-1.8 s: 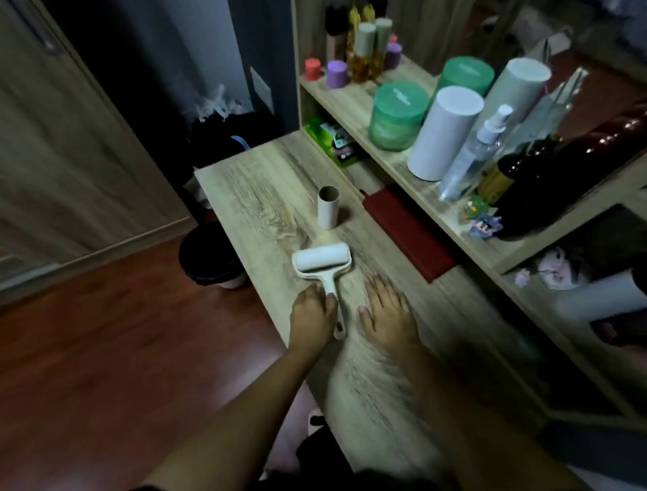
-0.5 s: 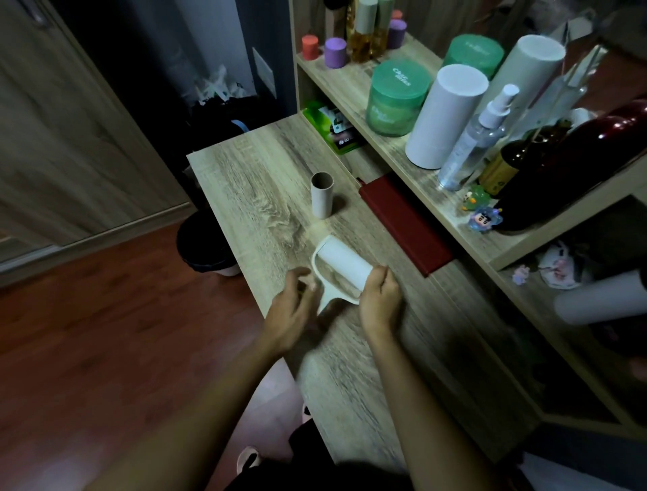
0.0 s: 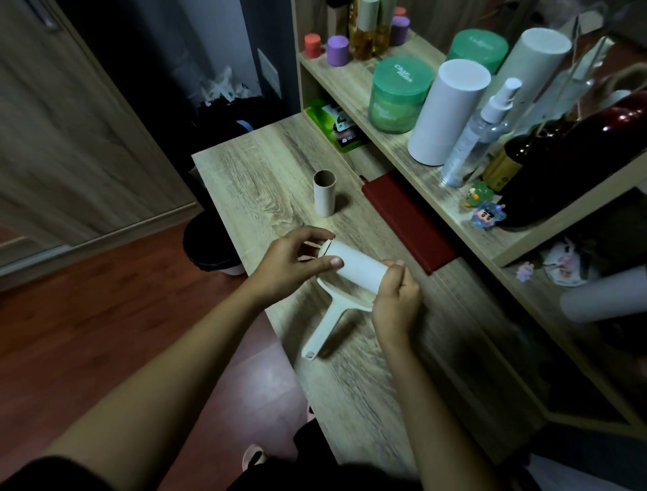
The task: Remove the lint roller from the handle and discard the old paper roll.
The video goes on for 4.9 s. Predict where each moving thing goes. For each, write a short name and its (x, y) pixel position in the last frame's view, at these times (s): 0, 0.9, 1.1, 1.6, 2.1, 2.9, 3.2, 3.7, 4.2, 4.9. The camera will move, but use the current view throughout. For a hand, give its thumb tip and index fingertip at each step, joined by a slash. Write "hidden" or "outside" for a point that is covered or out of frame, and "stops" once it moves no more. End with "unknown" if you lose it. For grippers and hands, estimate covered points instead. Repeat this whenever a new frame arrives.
white lint roller handle: (340, 302) (332, 311) (332, 314) (338, 316) (348, 320) (360, 322) (368, 330) stops
white lint paper roll: (357, 267) (347, 271) (348, 274) (352, 270) (346, 275) (338, 277) (319, 280) (319, 279) (318, 276) (312, 272)
round white end cap: hidden hidden hidden hidden hidden (372, 276) (343, 271) (344, 270) (345, 269) (352, 252)
round white end cap: (327, 250) hidden hidden hidden (311, 268) hidden hidden hidden hidden hidden
left hand: (338, 262)/(334, 240) (332, 264)/(329, 235) (332, 267)/(327, 237) (336, 255)/(331, 230) (317, 265)/(312, 256) (310, 270)/(311, 266) (297, 282)/(301, 286) (298, 280)/(297, 276) (294, 276)/(297, 275) (288, 270)/(287, 268)
right hand: (398, 266)/(377, 262) (387, 268)/(367, 270) (388, 270)/(367, 271) (389, 271)/(368, 270) (386, 274)/(370, 265) (379, 273)/(368, 257) (382, 284)/(376, 271) (378, 292)/(375, 294) (376, 265)/(371, 256) (354, 249)/(352, 239)

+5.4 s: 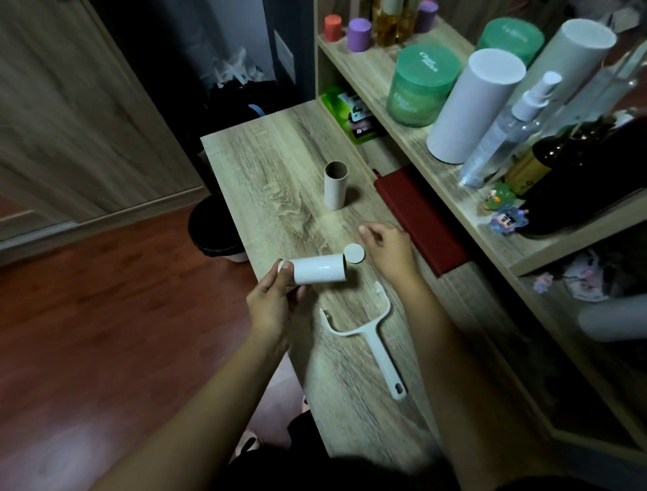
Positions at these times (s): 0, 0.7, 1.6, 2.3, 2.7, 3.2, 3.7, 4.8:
white lint paper roll: (315, 269) (357, 259) (353, 215) (157, 177) (198, 208) (183, 209) (183, 209) hidden
left hand: (290, 264)/(289, 260) (323, 260)/(316, 247) (314, 264)/(301, 239) (146, 194)/(154, 198) (184, 216)/(180, 221) (194, 236)/(190, 233) (174, 204)/(163, 203) (227, 217)/(219, 211)
right hand: (362, 230)/(363, 228) (375, 238)/(372, 247) (377, 217)/(371, 217) (185, 186)/(184, 186) (214, 214)/(219, 215) (222, 224)/(235, 226) (195, 185)/(208, 191) (273, 234)/(283, 226)

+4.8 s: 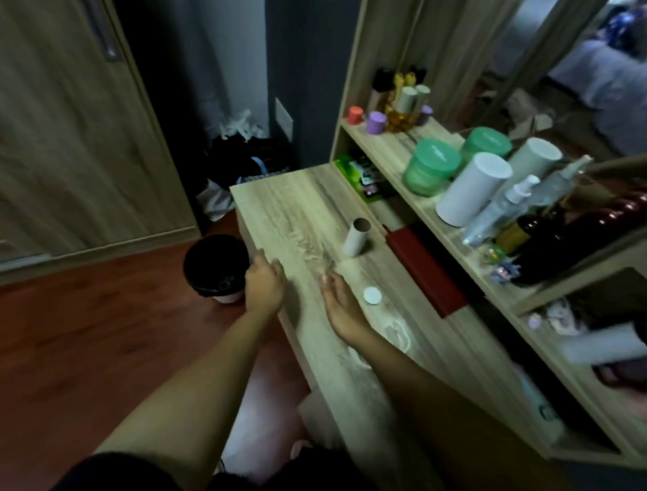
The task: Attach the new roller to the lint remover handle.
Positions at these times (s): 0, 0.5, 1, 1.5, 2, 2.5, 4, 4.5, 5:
white lint paper roll with cardboard core: (356, 238) (356, 238) (359, 235) (381, 243) (374, 249) (380, 249) (365, 230) (364, 221) (372, 242)
round white end cap: (372, 296) (372, 296) (372, 296) (372, 296) (372, 296) (372, 296) (402, 241) (402, 226) (392, 243)
round white end cap: (345, 309) (345, 309) (346, 308) (327, 255) (358, 244) (360, 243) (327, 219) (325, 215) hidden
left hand: (273, 260)/(262, 254) (344, 315)/(336, 298) (350, 320)/(352, 314) (338, 255)/(327, 246) (367, 254)/(357, 231) (372, 256)/(360, 239) (329, 216)/(331, 221) (330, 212)/(333, 217) (352, 232)/(352, 239)
right hand: (323, 277)/(323, 270) (370, 280)/(384, 261) (350, 248)/(359, 237) (377, 260)/(376, 236) (368, 267)/(366, 239) (370, 267)/(362, 237) (390, 256)/(404, 222) (393, 240)/(400, 223) (398, 257)/(418, 230)

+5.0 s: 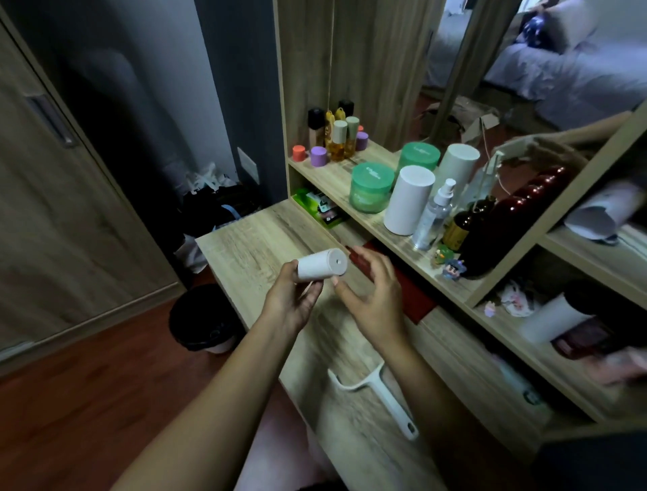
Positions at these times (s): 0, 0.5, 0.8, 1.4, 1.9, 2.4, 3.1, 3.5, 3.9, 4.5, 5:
white lint roller handle: (374, 381) (375, 381) (379, 356) (371, 322) (370, 321) (357, 309) (354, 298) (347, 296) (344, 304) (342, 322) (360, 311)
white lint paper roll with cardboard core: (319, 265) (331, 288) (324, 295) (327, 315) (329, 315) (317, 297) (315, 287) (312, 286) (306, 288) (315, 298) (329, 289)
round white end cap: (338, 262) (347, 285) (340, 299) (334, 342) (335, 346) (324, 336) hidden hidden hidden hidden (311, 320)
left hand: (300, 260)/(303, 266) (318, 284)/(321, 291) (309, 283)/(311, 290) (317, 294)/(314, 297) (327, 298)/(326, 288) (335, 291)/(319, 260) (334, 299)/(320, 258) (331, 300)/(313, 256) (327, 298)/(302, 279) (332, 313)/(315, 288) (283, 275)/(273, 246)
right hand: (338, 275)/(352, 247) (379, 359)/(387, 376) (379, 330)/(373, 355) (366, 292)/(376, 312) (365, 290)/(377, 313) (352, 276)/(365, 294) (350, 265)/(356, 280) (345, 263)/(347, 276) (349, 283)/(346, 300) (352, 307)/(353, 327) (375, 300)/(363, 310)

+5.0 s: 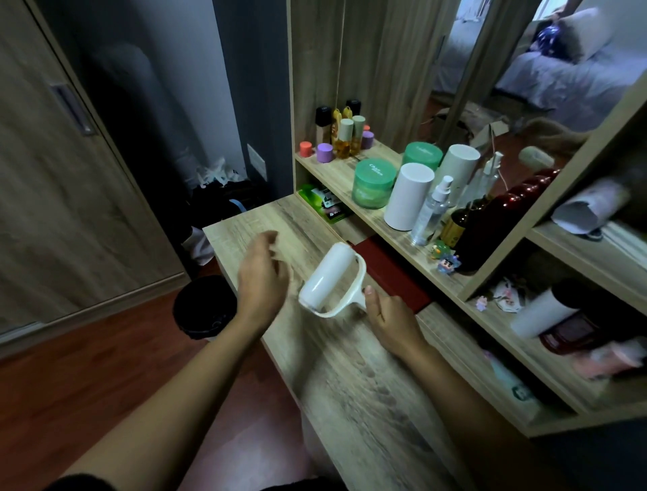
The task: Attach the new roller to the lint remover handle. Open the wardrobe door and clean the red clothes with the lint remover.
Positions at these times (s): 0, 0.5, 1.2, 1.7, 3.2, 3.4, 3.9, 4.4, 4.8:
white lint roller handle: (355, 296) (362, 275) (269, 265) (100, 235) (98, 95) (84, 89) (23, 78) outside outside
white lint paper roll with cardboard core: (327, 275) (337, 254) (243, 241) (79, 208) (89, 77) (75, 71) (9, 58) outside outside
round white end cap: (308, 303) (314, 280) (219, 265) hidden (70, 84) (56, 77) outside outside outside
wooden sliding wardrobe door: (71, 192) (71, 192) (71, 192) (71, 192) outside outside outside outside outside
left hand: (284, 259)/(276, 232) (303, 267)/(297, 255) (195, 254)/(201, 243) (51, 224)/(52, 201) (69, 122)/(69, 127) (67, 120)/(64, 125) outside outside outside
right hand: (369, 287)/(359, 299) (375, 269)/(369, 284) (281, 262)/(279, 277) (75, 240)/(104, 236) (88, 96)/(100, 102) (74, 90)/(86, 96) (11, 80)/(23, 84) outside outside

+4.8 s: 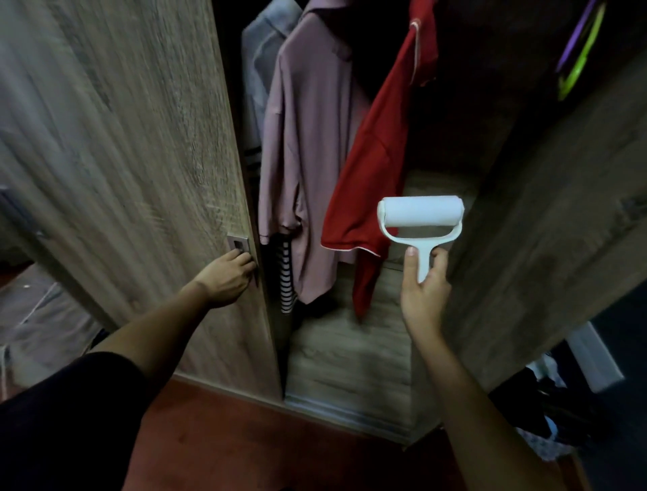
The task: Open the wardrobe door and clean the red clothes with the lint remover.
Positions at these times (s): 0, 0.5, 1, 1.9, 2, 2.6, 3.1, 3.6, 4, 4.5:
white lint roller handle: (425, 245) (410, 238) (433, 236) (356, 191) (333, 169) (282, 158) (283, 176) (308, 171) (315, 193) (363, 133)
white lint paper roll with cardboard core: (422, 212) (407, 205) (432, 199) (341, 161) (313, 139) (256, 135) (265, 154) (288, 152) (297, 176) (347, 103)
round white end cap: (383, 213) (370, 206) (392, 199) (307, 171) (280, 150) (233, 141) (243, 163) (268, 158) (282, 176) (335, 100)
wooden sliding wardrobe door: (126, 197) (99, 198) (76, 128) stops
red polo shirt on a hanger: (376, 172) (376, 172) (376, 172) (327, 135) (324, 131) (308, 129) (303, 130) (318, 136) (316, 136) (308, 133)
left hand: (238, 283)/(222, 283) (229, 279)/(232, 269) (332, 207)/(315, 192) (207, 129)/(212, 146) (198, 122)/(202, 147) (185, 101)/(186, 132) (187, 102)/(184, 132) (188, 106)/(187, 135) stops
right hand: (414, 250)/(419, 253) (399, 242)/(402, 248) (421, 239)/(425, 242) (346, 198)/(344, 203) (328, 178)/(323, 184) (273, 168)/(273, 178) (277, 173)/(284, 183) (300, 178)/(303, 187) (313, 198)/(313, 205) (347, 153)/(342, 166)

